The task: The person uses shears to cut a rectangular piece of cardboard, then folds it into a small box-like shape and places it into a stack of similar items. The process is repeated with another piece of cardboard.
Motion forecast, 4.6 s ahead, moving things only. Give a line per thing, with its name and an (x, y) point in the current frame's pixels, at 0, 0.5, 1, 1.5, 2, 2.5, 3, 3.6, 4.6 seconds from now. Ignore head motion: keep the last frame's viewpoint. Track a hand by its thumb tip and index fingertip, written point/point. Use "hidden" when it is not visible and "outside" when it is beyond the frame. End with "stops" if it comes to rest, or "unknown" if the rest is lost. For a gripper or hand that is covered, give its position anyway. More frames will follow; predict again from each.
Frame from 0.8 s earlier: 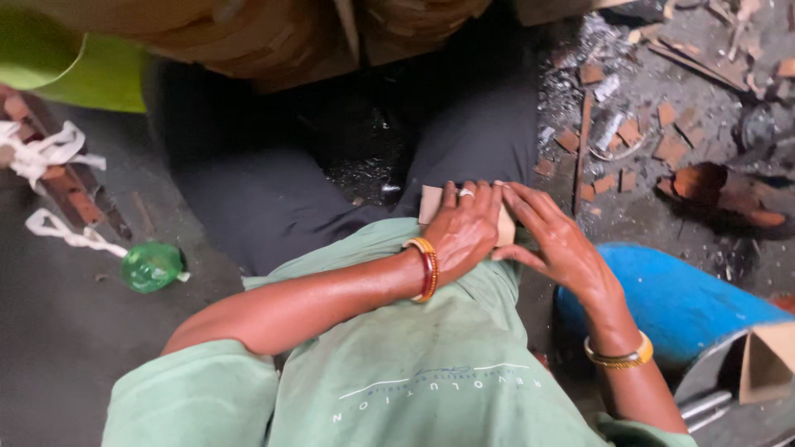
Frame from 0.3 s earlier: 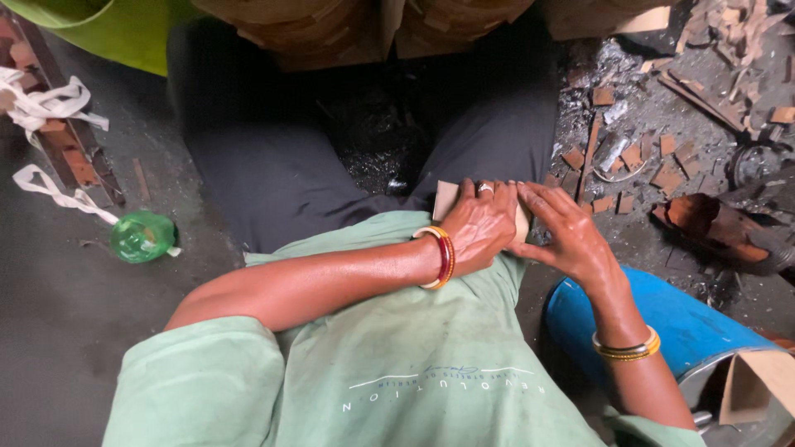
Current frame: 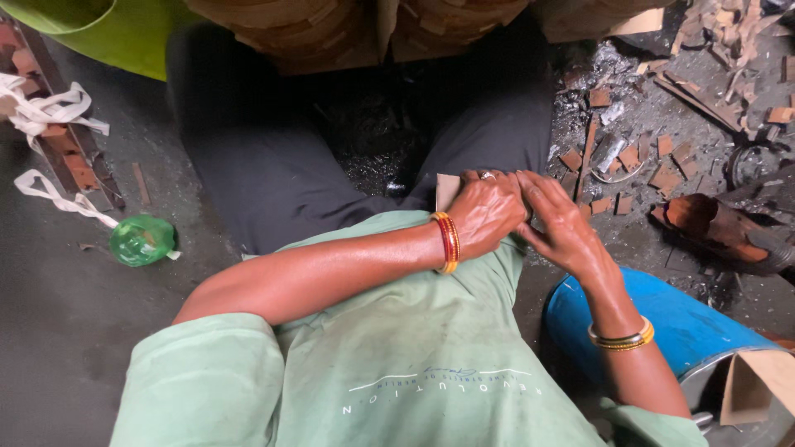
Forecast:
folded brown cardboard piece: (472, 201) (483, 162) (433, 126) (446, 135) (472, 158) (476, 155) (502, 172) (522, 144) (483, 165)
left hand: (498, 220)/(501, 206) (517, 170)/(518, 155) (420, 138)/(455, 140) (431, 156)/(443, 121) (470, 183)/(468, 117) (462, 169)/(498, 108) (473, 203)/(522, 173) (498, 202)/(526, 152) (472, 158)/(472, 135)
right hand: (516, 225)/(518, 176) (520, 174)/(518, 163) (473, 165)/(481, 152) (465, 160)/(484, 137) (475, 160)/(506, 124) (465, 172)/(474, 170) (489, 199)/(486, 156) (512, 168)/(504, 157) (489, 197)/(520, 150)

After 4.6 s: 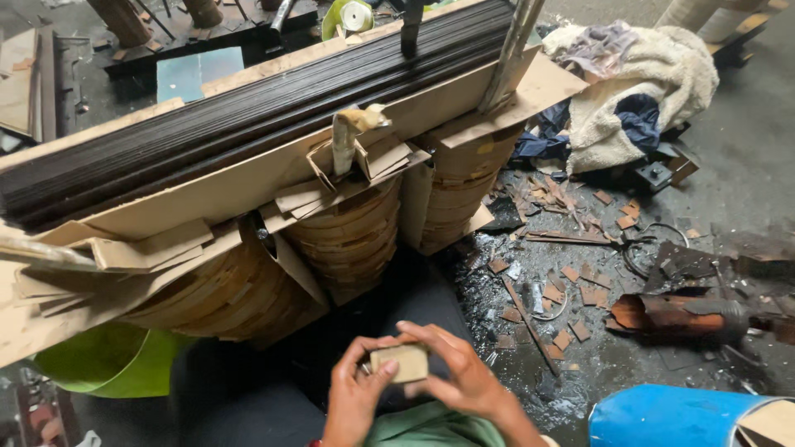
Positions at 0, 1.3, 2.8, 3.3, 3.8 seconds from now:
folded brown cardboard piece: (400, 363) (644, 139) (509, 108) (497, 125) hidden
left hand: (396, 361)/(392, 345) outside/(520, 28) (496, 95)/(491, 85) (470, 130)/(477, 115) (389, 311)/(408, 291)
right hand: (409, 384)/(408, 343) (627, 160)/(635, 153) unknown

